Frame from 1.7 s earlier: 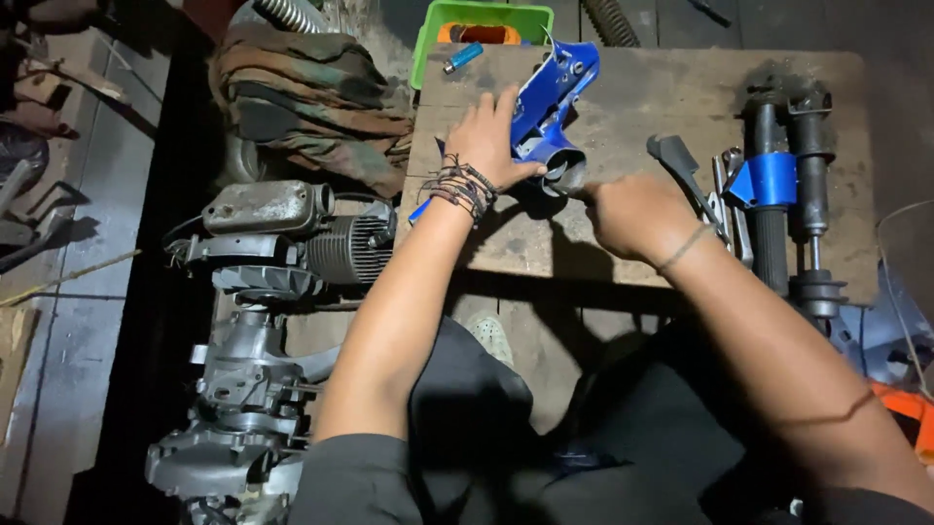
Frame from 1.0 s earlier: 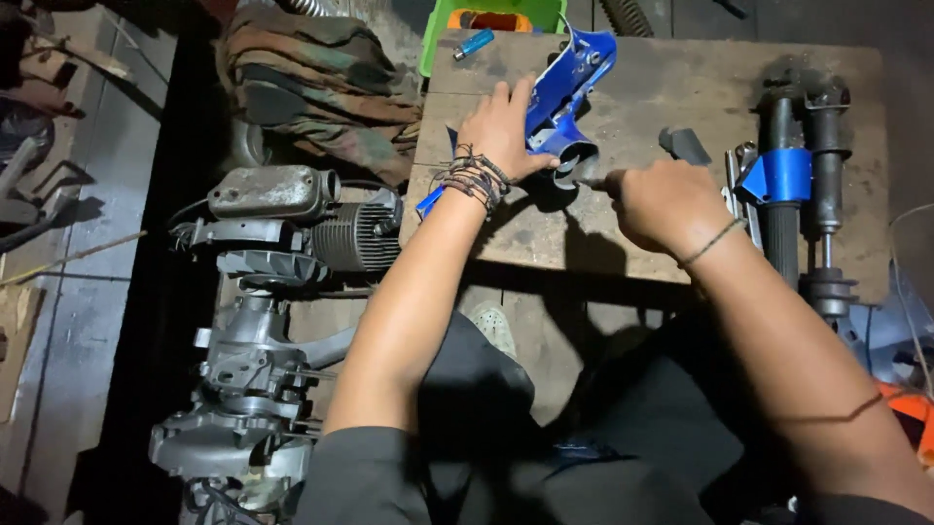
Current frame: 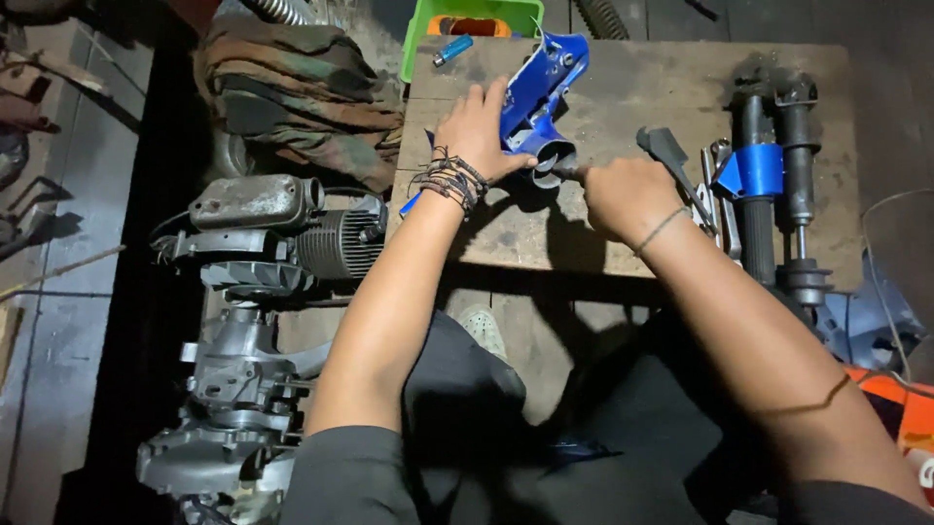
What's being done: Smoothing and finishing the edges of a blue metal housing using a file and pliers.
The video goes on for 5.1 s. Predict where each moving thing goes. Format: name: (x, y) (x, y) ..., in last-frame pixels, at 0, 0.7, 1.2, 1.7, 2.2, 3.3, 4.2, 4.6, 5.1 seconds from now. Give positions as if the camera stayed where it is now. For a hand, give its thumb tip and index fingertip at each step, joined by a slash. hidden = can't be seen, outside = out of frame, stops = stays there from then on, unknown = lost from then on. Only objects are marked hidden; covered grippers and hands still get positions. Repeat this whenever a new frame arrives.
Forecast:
metal hand file: (568, 172) (569, 169) (570, 179) (566, 188) (555, 184) (561, 190) (568, 186) stops
right hand: (607, 198)/(603, 193) (605, 181)/(604, 183) (608, 198)/(613, 200) (592, 204)/(591, 199) (580, 212)/(576, 201) (587, 212)/(584, 200) (583, 198)/(578, 189) (591, 197)/(580, 191) (595, 200)/(585, 183)

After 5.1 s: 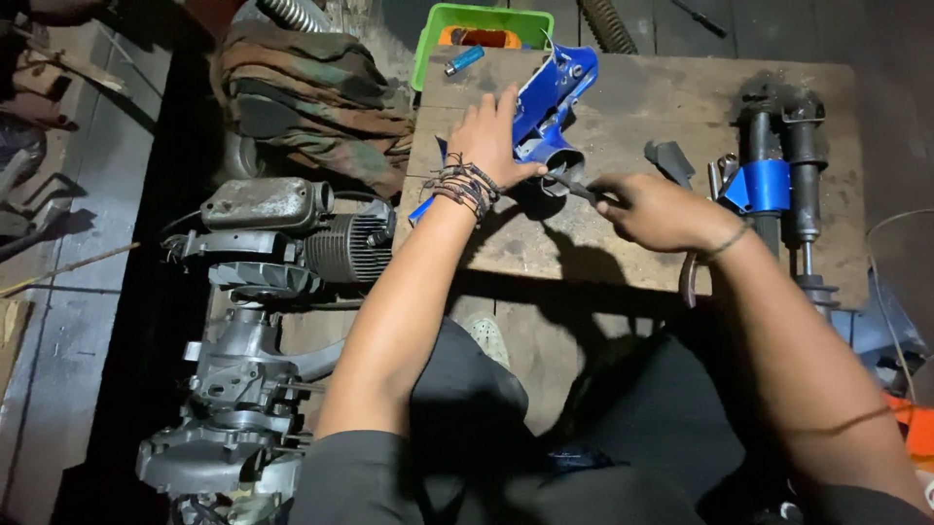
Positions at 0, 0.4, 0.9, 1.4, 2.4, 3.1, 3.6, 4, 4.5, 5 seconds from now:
metal hand file: (579, 190) (574, 201) (577, 200) (575, 197) (572, 181) (579, 175) (585, 169) (588, 169) (586, 167) (574, 181)
right hand: (606, 208)/(596, 192) (606, 222)/(597, 206) (609, 220)/(600, 209) (622, 213)/(586, 200) (605, 204)/(629, 204) (621, 199)/(638, 200) (617, 192)/(600, 176) (621, 192)/(614, 184) (613, 186)/(602, 173) (616, 201)/(593, 185)

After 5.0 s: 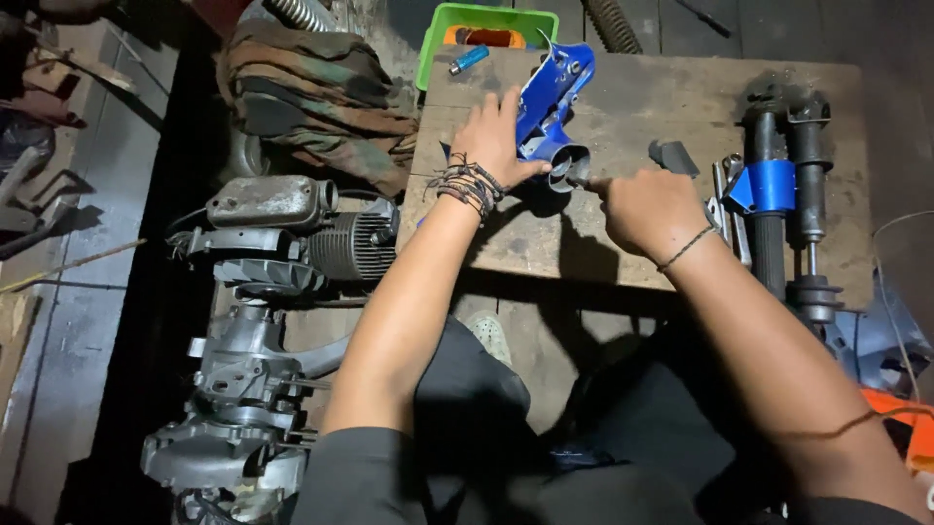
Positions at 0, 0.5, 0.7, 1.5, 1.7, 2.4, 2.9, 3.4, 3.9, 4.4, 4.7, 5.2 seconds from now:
right hand: (622, 203)/(599, 186) (619, 205)/(598, 190) (615, 208)/(600, 197) (612, 216)/(592, 200) (606, 212)/(582, 192) (598, 218)/(586, 201) (600, 217)/(595, 207) (596, 222)/(578, 193) (598, 220)/(591, 203) (600, 214)/(589, 202) (609, 211)/(599, 196) (620, 210)/(612, 200)

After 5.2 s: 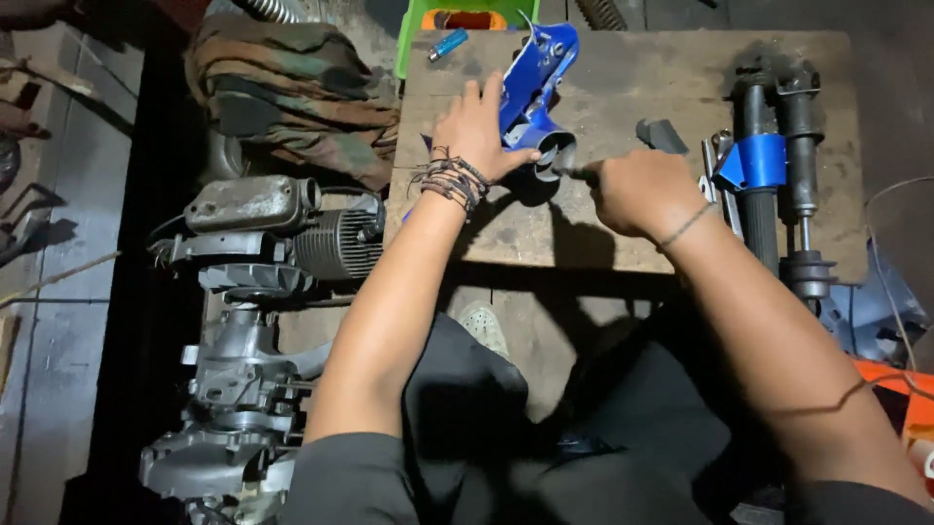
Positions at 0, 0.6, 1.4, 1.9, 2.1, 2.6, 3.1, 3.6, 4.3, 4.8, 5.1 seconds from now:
metal hand file: (575, 174) (574, 164) (577, 152) (580, 144) (575, 144) (566, 163) (570, 165) (560, 170) (562, 176) (570, 179) (573, 177)
right hand: (607, 193)/(598, 183) (623, 189)/(637, 193) (619, 175)/(590, 157) (608, 163)/(595, 145) (598, 166)/(590, 153) (605, 191)/(575, 167) (614, 180)/(618, 193) (591, 191)/(598, 201) (589, 197)/(578, 185) (601, 203)/(584, 184) (607, 197)/(589, 184)

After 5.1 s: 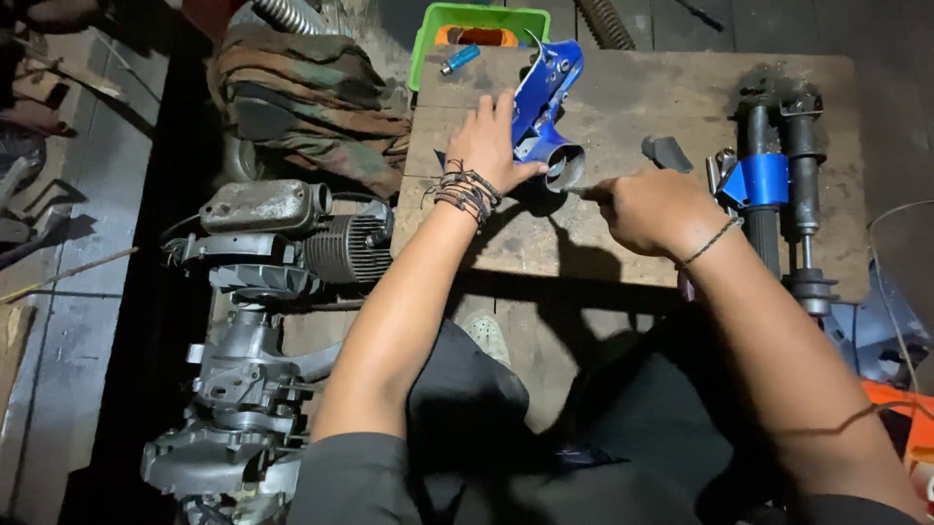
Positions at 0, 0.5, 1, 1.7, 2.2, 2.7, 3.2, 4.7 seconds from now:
metal hand file: (582, 191) (575, 180) (584, 181) (578, 180) (580, 180) (568, 191) (578, 192) (577, 169)
right hand: (616, 212)/(598, 198) (612, 198)/(601, 193) (624, 198)/(635, 202) (615, 198)/(627, 204) (610, 198)/(626, 204) (607, 214)/(584, 201) (611, 217)/(621, 217) (619, 191)/(596, 176)

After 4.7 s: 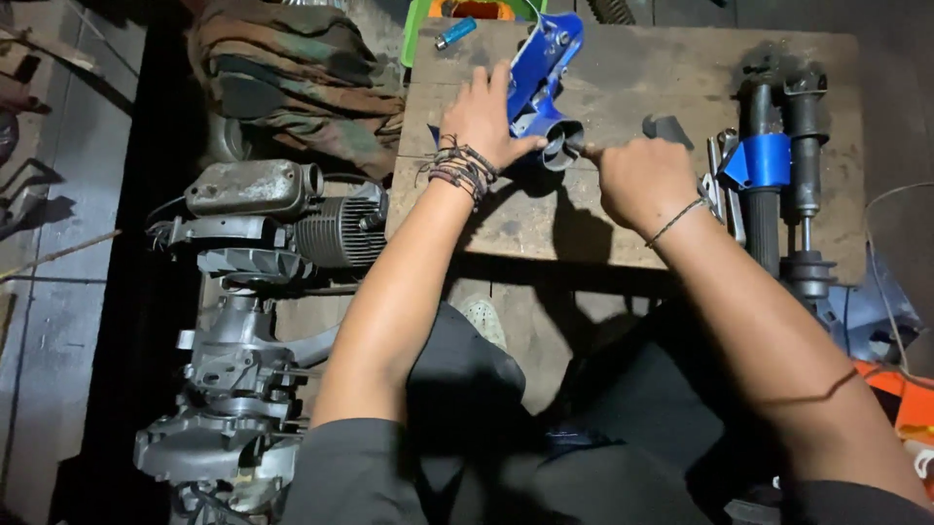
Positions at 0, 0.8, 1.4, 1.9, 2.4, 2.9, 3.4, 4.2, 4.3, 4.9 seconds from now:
metal hand file: (576, 147) (593, 141) (588, 153) (580, 149) (579, 168) (575, 167) (573, 174) (575, 163) stops
right hand: (619, 170)/(595, 155) (624, 165)/(614, 149) (632, 176)/(642, 180) (614, 170)/(617, 173) (614, 192)/(596, 175) (601, 189)/(582, 170) (599, 194)/(581, 178) (602, 186)/(607, 193) (617, 187)/(626, 197) (613, 188)/(607, 176)

